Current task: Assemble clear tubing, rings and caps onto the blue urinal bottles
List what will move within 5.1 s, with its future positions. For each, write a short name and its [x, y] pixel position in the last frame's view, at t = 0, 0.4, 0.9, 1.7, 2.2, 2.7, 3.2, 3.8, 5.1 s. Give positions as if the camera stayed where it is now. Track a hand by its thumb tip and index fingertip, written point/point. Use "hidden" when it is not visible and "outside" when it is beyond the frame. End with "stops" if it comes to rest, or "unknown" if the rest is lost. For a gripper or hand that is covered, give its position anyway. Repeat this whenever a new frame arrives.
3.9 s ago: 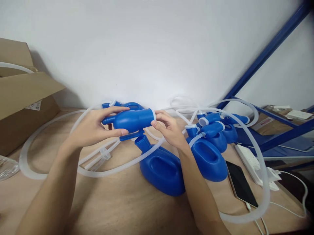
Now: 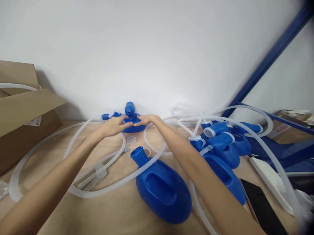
blue funnel cup with hook: [106, 117] [106, 117] [106, 117] [106, 117] [106, 117] [106, 117] [114, 117] [115, 101] [161, 120]
blue urinal bottle: [163, 191] [163, 191] [168, 200] [125, 161] [90, 141] stops
long clear corrugated tube: [120, 183] [120, 183] [120, 183] [120, 183] [120, 183] [120, 183] [137, 133] [102, 123] outside
left hand: [133, 122]/[129, 118] [140, 167]/[141, 149] [116, 192]/[118, 161] [105, 193]/[114, 180] [84, 149]/[82, 146] [90, 156]/[91, 143] [90, 158]/[92, 144] [87, 156]/[91, 150] [156, 138]/[153, 122]
right hand: [133, 128]/[136, 116] [164, 193]/[157, 154] [168, 193]/[163, 171] [123, 152]/[123, 134] [89, 134]/[84, 127] [157, 131]/[162, 125] [158, 88]/[158, 87] [161, 58]/[159, 54] [172, 115]/[166, 113]

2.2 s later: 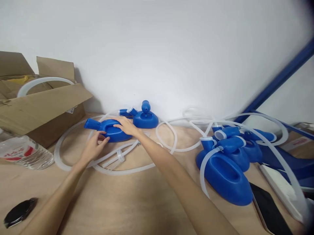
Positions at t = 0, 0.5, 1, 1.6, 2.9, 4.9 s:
blue funnel cup with hook: [124, 113] [124, 113] [132, 113] [137, 99] [176, 119] [195, 122]
long clear corrugated tube: [137, 170] [137, 170] [160, 126] [152, 111] [266, 201] [233, 213]
translucent cap with strap: hidden hidden hidden hidden [191, 108] [213, 109]
white plastic ring: hidden hidden hidden hidden [189, 110] [211, 111]
left hand: [110, 136]/[107, 134] [112, 143]/[112, 133] [112, 144]/[113, 134] [111, 142]/[113, 139] [175, 131]/[171, 119] [176, 141]/[164, 148]
right hand: [113, 125]/[109, 118] [168, 129]/[174, 124] [174, 89]/[175, 89] [184, 64]/[182, 61] [191, 114]/[183, 112] [209, 127]/[214, 104]

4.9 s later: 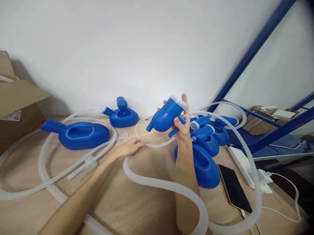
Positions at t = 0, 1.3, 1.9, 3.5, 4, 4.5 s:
blue funnel cup with hook: [166, 116] [135, 136] [133, 133] [135, 140] [137, 135] [134, 142]
long clear corrugated tube: [199, 202] [173, 200] stops
translucent cap with strap: [178, 101] [124, 117] [118, 128] [119, 123] [119, 128] hidden
white plastic ring: [177, 103] [126, 118] hidden [121, 140] [123, 136] [120, 145]
left hand: [149, 138]/[138, 147] [121, 121]/[125, 117] [120, 128]/[127, 117] [116, 122]/[121, 114] [120, 121]/[118, 108] [127, 132]/[126, 131]

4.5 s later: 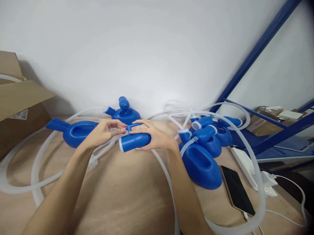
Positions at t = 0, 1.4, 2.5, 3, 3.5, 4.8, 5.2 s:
blue funnel cup with hook: [135, 141] [151, 127] hidden [79, 123] [90, 118] [96, 124] [96, 124]
white plastic ring: [121, 144] [132, 145] hidden hidden [132, 143] stops
left hand: [129, 131]/[127, 131] [135, 148]/[131, 150] unknown
right hand: [138, 150]/[127, 134] [150, 137]/[149, 116] [90, 136]/[95, 119] [88, 140]/[95, 122] [89, 140]/[96, 123] [125, 119]/[130, 108] [125, 119]/[130, 108]

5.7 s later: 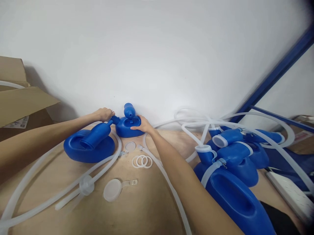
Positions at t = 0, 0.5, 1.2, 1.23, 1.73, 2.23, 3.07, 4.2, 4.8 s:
long clear corrugated tube: [181, 206] [181, 206] [181, 206] [181, 206] [181, 206] [181, 206] [181, 206] outside hidden
white plastic ring: [110, 117] [110, 117] [110, 117] [110, 117] [109, 119] [116, 137] [129, 170] stops
left hand: [115, 116]/[110, 120] [105, 113]/[100, 110] [110, 115]/[100, 117] [111, 115]/[103, 117] [114, 119]/[106, 121] [116, 120]/[110, 121] [73, 120]/[71, 125] outside unknown
right hand: [130, 129]/[136, 115] [130, 129]/[136, 115] [130, 129]/[137, 115] [130, 129]/[136, 115] [131, 129]/[136, 115] [131, 129]/[136, 115] [131, 129]/[136, 115] [165, 185]/[160, 168] [145, 99]/[148, 94]

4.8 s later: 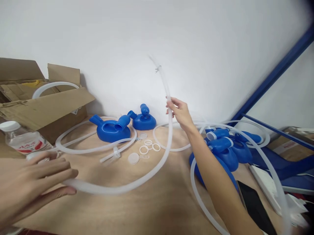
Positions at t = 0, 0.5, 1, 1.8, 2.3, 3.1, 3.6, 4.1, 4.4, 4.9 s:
blue urinal bottle: [212, 170] [212, 170] [212, 170] [204, 172] [202, 172] [202, 172] [202, 174] [203, 178] [201, 181] [201, 180]
long clear corrugated tube: [142, 181] [113, 148] [112, 153] [135, 160] stops
long clear corrugated tube: [278, 186] [278, 186] [278, 186] [278, 186] [295, 194] [292, 195] [285, 196] [280, 196] [279, 197] [273, 193]
blue funnel cup with hook: [220, 144] [220, 144] [220, 144] [220, 144] [201, 143] stops
white plastic ring: [196, 136] [196, 136] [196, 136] [196, 136] hidden hidden [188, 143] [186, 150] [187, 156] [156, 145]
right hand: [165, 100]/[164, 98] [109, 105]/[109, 101] [168, 144]/[160, 136] [208, 164]/[205, 155] [210, 166]/[204, 154] [211, 167]/[205, 154] [212, 168]/[206, 155] [211, 172]/[203, 159] [210, 175]/[202, 162] [208, 175]/[201, 161]

